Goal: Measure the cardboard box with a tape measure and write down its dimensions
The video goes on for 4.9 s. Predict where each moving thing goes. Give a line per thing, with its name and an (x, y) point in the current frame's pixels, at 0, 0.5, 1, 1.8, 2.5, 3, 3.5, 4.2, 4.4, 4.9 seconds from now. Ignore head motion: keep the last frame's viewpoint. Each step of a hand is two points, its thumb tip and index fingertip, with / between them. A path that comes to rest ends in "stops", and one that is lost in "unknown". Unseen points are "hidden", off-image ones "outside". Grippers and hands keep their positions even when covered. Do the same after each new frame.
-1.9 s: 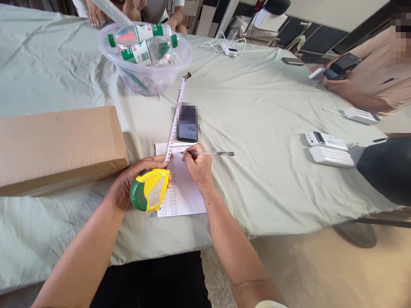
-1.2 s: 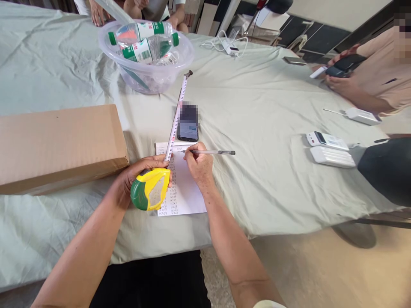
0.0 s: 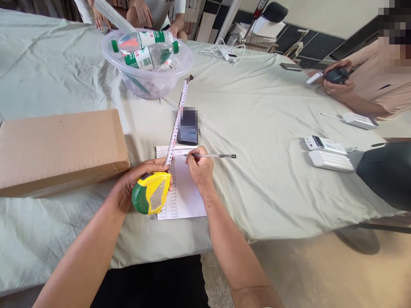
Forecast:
yellow and green tape measure: (151, 193) (151, 193) (150, 194) (150, 192) (152, 200) (134, 268) outside outside outside outside
clear ballpoint pen: (209, 155) (222, 157) (212, 164) (177, 159) (208, 183) (212, 177) (189, 201) stops
brown cardboard box: (63, 152) (63, 152) (63, 152) (63, 152) (63, 152) (63, 152) (63, 152) (61, 170) (45, 183) (44, 184)
left hand: (169, 167)/(176, 168) (171, 167)/(179, 165) (167, 168)/(175, 161) (166, 166)/(176, 161) (171, 174)/(173, 172) (155, 211)/(152, 214) (17, 303)/(25, 287) (70, 299)/(84, 292) (81, 303)/(91, 296) (90, 284)/(92, 290)
right hand: (189, 156)/(189, 157) (198, 149)/(199, 148) (203, 150)/(199, 143) (178, 157)/(175, 152) (199, 146)/(194, 158) (216, 146)/(205, 156) (199, 140)/(196, 133) (90, 160)/(114, 120) (90, 179)/(116, 132) (93, 179)/(113, 131)

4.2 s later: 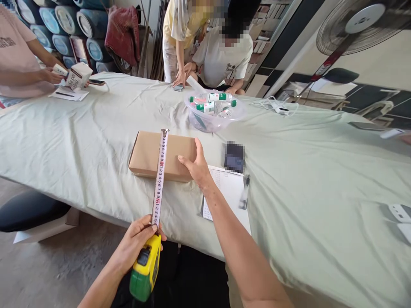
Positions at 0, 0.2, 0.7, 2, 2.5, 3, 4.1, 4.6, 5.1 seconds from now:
yellow and green tape measure: (146, 267) (152, 272) (148, 267) hidden hidden (78, 222) (140, 268) (147, 270) (155, 262)
brown cardboard box: (163, 157) (164, 158) (165, 158) (169, 159) (165, 161) (166, 159) (170, 159) (170, 156) (170, 152)
left hand: (162, 224)/(161, 231) (170, 227)/(166, 234) (164, 227)/(162, 235) unknown
right hand: (179, 156)/(195, 137) (181, 165)/(201, 144) (182, 165)/(202, 143) (196, 155)/(182, 156) (191, 157)/(180, 159) (196, 160)/(190, 148) (190, 158)/(195, 151) (193, 153)/(195, 150) (195, 147)/(197, 150)

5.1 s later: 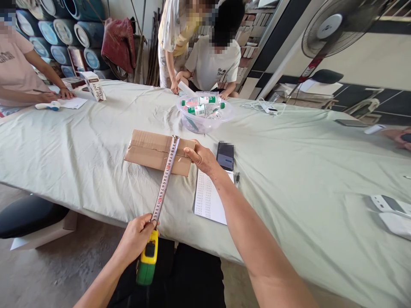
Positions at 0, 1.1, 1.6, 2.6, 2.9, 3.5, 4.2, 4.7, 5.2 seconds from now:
yellow and green tape measure: (148, 257) (142, 241) (177, 214) (190, 201) stops
left hand: (158, 220)/(157, 229) (155, 208)/(155, 211) (195, 193)/(196, 195) (209, 187)/(211, 186) stops
right hand: (182, 147)/(186, 151) (205, 169)/(201, 159) (249, 196)/(240, 192) (227, 176)/(224, 174) (228, 176)/(226, 177) stops

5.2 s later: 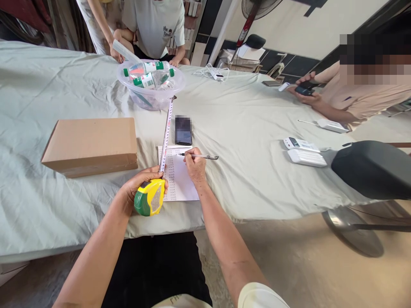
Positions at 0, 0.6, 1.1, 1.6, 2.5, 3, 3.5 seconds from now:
clear ballpoint pen: (199, 156) (198, 156) (199, 156) (201, 157) (200, 156) (216, 158) (207, 157)
right hand: (187, 154)/(186, 157) (187, 155)/(186, 157) (189, 155)/(187, 156) (190, 154)/(188, 157) (190, 155)/(187, 157) (204, 150)/(203, 151) (204, 154)/(201, 145)

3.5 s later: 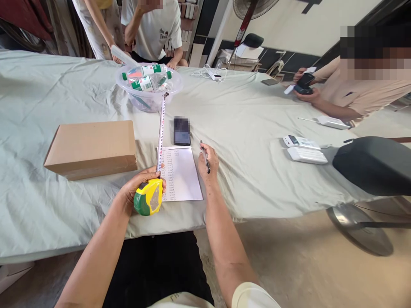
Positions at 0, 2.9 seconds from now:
yellow and green tape measure: (148, 197) (87, 274)
clear ballpoint pen: (205, 157) (144, 191)
left hand: (162, 175)/(167, 170) (98, 224)/(105, 226)
right hand: (203, 154)/(199, 145) (123, 282)/(111, 247)

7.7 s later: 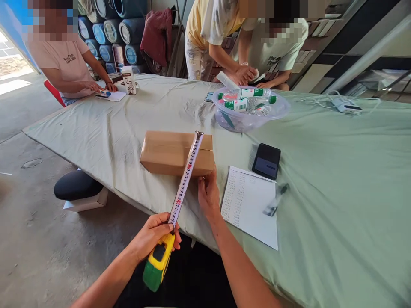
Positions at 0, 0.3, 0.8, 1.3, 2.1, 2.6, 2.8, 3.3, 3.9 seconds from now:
yellow and green tape measure: (159, 261) (154, 253) (139, 205) (152, 204) (162, 232) (159, 247) (160, 242) (162, 233) (162, 235)
brown cardboard box: (177, 154) (176, 151) (173, 153) (190, 163) (192, 154) (185, 152) (187, 149) (188, 140) (193, 136)
left hand: (177, 223)/(176, 229) (170, 219)/(169, 224) (144, 181)/(137, 166) (161, 181)/(153, 162) (178, 201)/(180, 201) (178, 215)/(179, 216) (178, 212)/(178, 211) (178, 206)/(177, 203) (180, 206)/(180, 207)
right hand: (198, 177)/(211, 160) (195, 174)/(218, 150) (192, 168)/(203, 146) (204, 184)/(220, 159) (210, 153)/(219, 140) (203, 160)/(212, 142) (206, 149)/(214, 135) (220, 137)/(224, 127) (265, 178)/(260, 174)

